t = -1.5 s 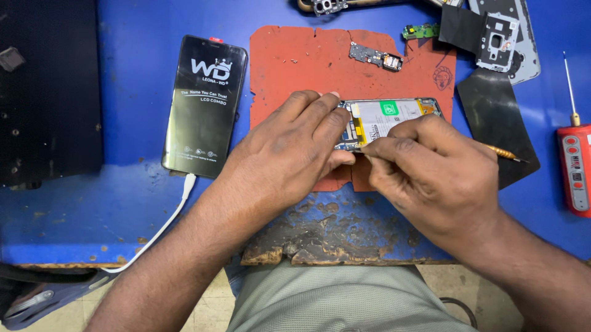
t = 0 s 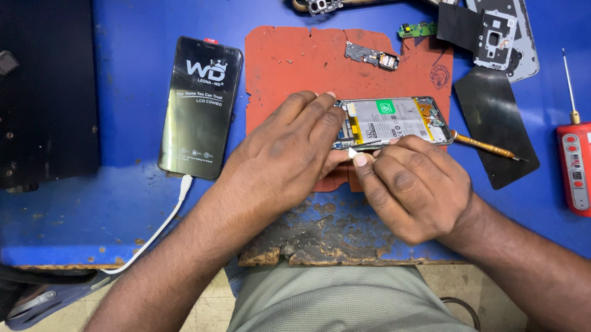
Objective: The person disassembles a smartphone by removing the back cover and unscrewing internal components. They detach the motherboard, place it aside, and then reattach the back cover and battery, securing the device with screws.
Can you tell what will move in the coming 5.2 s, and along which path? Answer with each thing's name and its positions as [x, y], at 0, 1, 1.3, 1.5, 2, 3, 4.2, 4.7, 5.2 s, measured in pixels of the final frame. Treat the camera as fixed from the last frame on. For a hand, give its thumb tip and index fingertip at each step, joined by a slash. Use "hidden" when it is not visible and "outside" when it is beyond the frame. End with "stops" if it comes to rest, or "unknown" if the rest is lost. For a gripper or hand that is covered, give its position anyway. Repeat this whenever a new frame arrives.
opened smartphone with exposed battery: [374, 124] [374, 123] [373, 123] [373, 123] [360, 129] [356, 128] [367, 136] [375, 133] [374, 132]
thin metal blade: [368, 151] [367, 151] [367, 151] [367, 151] [384, 154] [369, 155] [403, 119] [402, 112] [436, 101]
left hand: [347, 159]/[336, 107] [345, 159]/[336, 109] [345, 160]/[337, 109] [345, 161]/[336, 109] [336, 177]/[342, 111] [322, 164]/[326, 115] [351, 145]/[348, 114] [362, 121]/[363, 125] [364, 120]/[360, 124]
right hand: [369, 166]/[363, 157] [357, 172]/[364, 157] [364, 169]/[363, 156] [361, 169]/[362, 157] [395, 159]/[398, 148] [365, 176]/[363, 157] [395, 144]/[405, 132] [393, 140]/[401, 122] [422, 116]/[430, 102]

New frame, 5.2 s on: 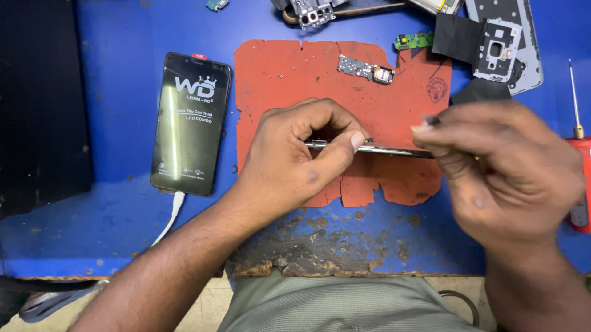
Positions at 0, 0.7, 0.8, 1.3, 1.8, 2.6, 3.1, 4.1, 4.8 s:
thin metal blade: [430, 122] [376, 142] [380, 142] [373, 141] [375, 142] [371, 143] stops
right hand: [416, 136]/[424, 123] [400, 146]/[400, 131] [401, 147]/[405, 131] [389, 147]/[394, 133] [392, 144]/[395, 134] [389, 144]/[392, 134] [390, 144]/[394, 134] [390, 144]/[392, 135] [399, 140]/[388, 128]

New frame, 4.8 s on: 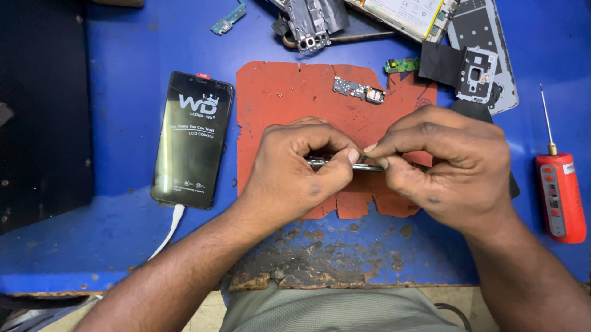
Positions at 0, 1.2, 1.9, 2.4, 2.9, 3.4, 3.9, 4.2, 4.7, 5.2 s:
opened smartphone with exposed battery: [363, 166] [361, 167] [348, 185] [350, 184] [351, 184] [350, 184] [349, 183] [346, 182] [361, 125] [331, 145]
thin metal blade: [364, 157] [399, 136] [376, 199] [355, 207] [348, 210] [406, 181] [434, 175] [450, 172] hidden hidden
left hand: [346, 158]/[351, 156] [348, 160]/[349, 158] [309, 204]/[310, 166] [321, 208]/[324, 163] [323, 211]/[327, 162] [331, 209]/[330, 156] [329, 208]/[334, 152] [338, 213]/[339, 154] [350, 114]/[344, 35] [348, 136]/[340, 111]
right hand: [391, 157]/[380, 145] [403, 147]/[404, 137] [371, 215]/[368, 199] [355, 224]/[353, 211] [363, 234]/[349, 213] [415, 190]/[407, 184] [389, 206]/[393, 183] [368, 213]/[354, 181] [389, 140]/[393, 118] [372, 163]/[383, 136]

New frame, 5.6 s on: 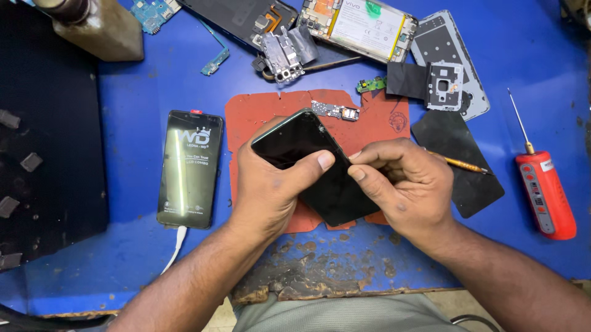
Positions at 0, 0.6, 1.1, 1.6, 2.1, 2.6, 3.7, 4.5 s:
opened smartphone with exposed battery: [316, 168] [317, 167] [318, 167] [320, 170] [321, 172] [316, 167] [316, 168] [354, 147]
left hand: [327, 159]/[317, 139] [327, 156]/[318, 142] [327, 156]/[320, 142] [331, 159]/[323, 143] [332, 161]/[326, 143] [325, 159]/[321, 141] [327, 158]/[322, 144] [336, 186]/[319, 101]
right hand: [358, 171]/[361, 159] [356, 170]/[357, 157] [355, 170]/[359, 153] [355, 171]/[355, 151] [354, 176]/[349, 149] [354, 173]/[353, 160] [351, 174]/[352, 161] [373, 170]/[379, 159]

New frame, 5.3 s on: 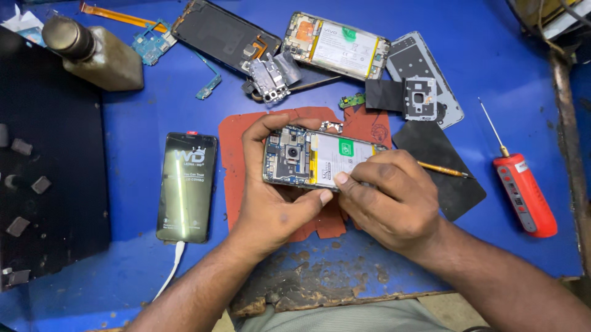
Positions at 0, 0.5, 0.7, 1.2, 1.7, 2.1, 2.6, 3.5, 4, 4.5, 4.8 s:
opened smartphone with exposed battery: [325, 160] [328, 161] [328, 170] [324, 200] stops
thin metal blade: hidden hidden hidden [407, 184] [393, 180] [384, 189] [355, 214] [335, 221] [337, 223] [333, 222] [331, 223]
left hand: [330, 193]/[288, 121] [328, 196]/[289, 118] [285, 156]/[279, 112] [288, 151]/[286, 140] [292, 155]/[290, 142] [274, 149]/[285, 140] [221, 166]/[234, 165] [304, 229]/[300, 180] [305, 227]/[300, 180] [309, 226]/[301, 180] [310, 227]/[300, 180]
right hand: [340, 189]/[341, 176] [340, 190]/[344, 176] [342, 189]/[346, 181] [352, 226]/[339, 210] [407, 187]/[411, 175] [394, 198]/[390, 184] [363, 220]/[360, 209] [347, 229]/[345, 215] [342, 232]/[341, 221] [344, 226]/[339, 213] [343, 226]/[337, 213]

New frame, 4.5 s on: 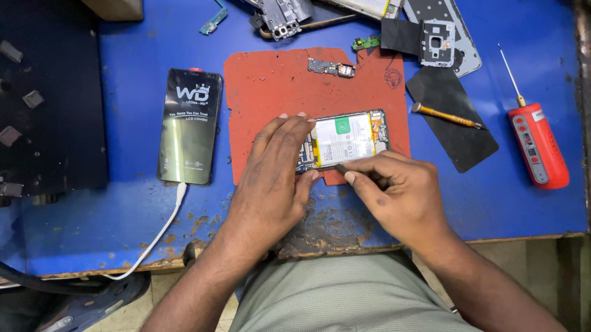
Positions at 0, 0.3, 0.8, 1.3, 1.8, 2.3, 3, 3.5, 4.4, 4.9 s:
opened smartphone with exposed battery: [334, 141] [334, 141] [333, 141] [335, 141] [333, 141] [335, 141] [334, 141] [333, 141] [335, 139] [340, 125]
thin metal blade: [341, 169] [338, 170] [344, 166] [339, 167] [340, 167] [339, 167] [341, 168] [340, 168] [381, 149] [378, 143]
left hand: [316, 174]/[310, 121] [317, 175]/[309, 121] [315, 175]/[308, 122] [313, 175]/[308, 122] [313, 176]/[307, 123] [314, 175]/[309, 124] [312, 175]/[308, 123] [315, 174]/[309, 122] [316, 173]/[309, 136] [304, 142]/[300, 124]
right hand: [351, 176]/[347, 162] [350, 176]/[344, 162] [355, 173]/[354, 162] [350, 179]/[349, 166] [350, 177]/[348, 165] [350, 174]/[346, 165] [349, 173]/[345, 162] [350, 172]/[347, 164] [388, 159]/[384, 145] [390, 149]/[392, 141]

